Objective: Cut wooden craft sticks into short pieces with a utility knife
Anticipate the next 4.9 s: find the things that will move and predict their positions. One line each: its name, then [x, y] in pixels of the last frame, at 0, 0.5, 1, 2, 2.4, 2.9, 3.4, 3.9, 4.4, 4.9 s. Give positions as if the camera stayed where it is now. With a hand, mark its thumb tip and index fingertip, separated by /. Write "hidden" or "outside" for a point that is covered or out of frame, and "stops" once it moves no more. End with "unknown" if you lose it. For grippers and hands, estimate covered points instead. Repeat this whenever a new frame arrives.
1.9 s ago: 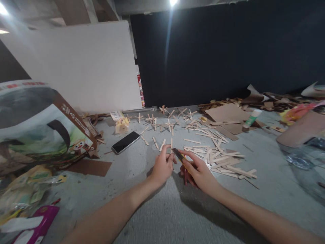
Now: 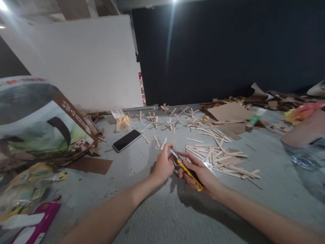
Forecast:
yellow and black utility knife: [187, 171] [186, 160] [186, 160] [186, 160] [187, 165] [186, 167] [189, 165] [188, 164] stops
left hand: [176, 155]/[174, 150] [178, 151]/[172, 150] [178, 152]/[173, 153] [177, 152]/[172, 156] [179, 152]/[172, 154] [180, 154]/[173, 155] [180, 151]/[176, 155] [177, 147]/[177, 154] stops
right hand: [182, 158]/[175, 153] [182, 158]/[177, 151] [182, 158]/[177, 151] [182, 159]/[176, 155] [181, 159]/[177, 156] [181, 160]/[176, 156] [181, 159]/[178, 154] [181, 159]/[179, 159] [181, 159]/[180, 155] [181, 159]/[181, 155]

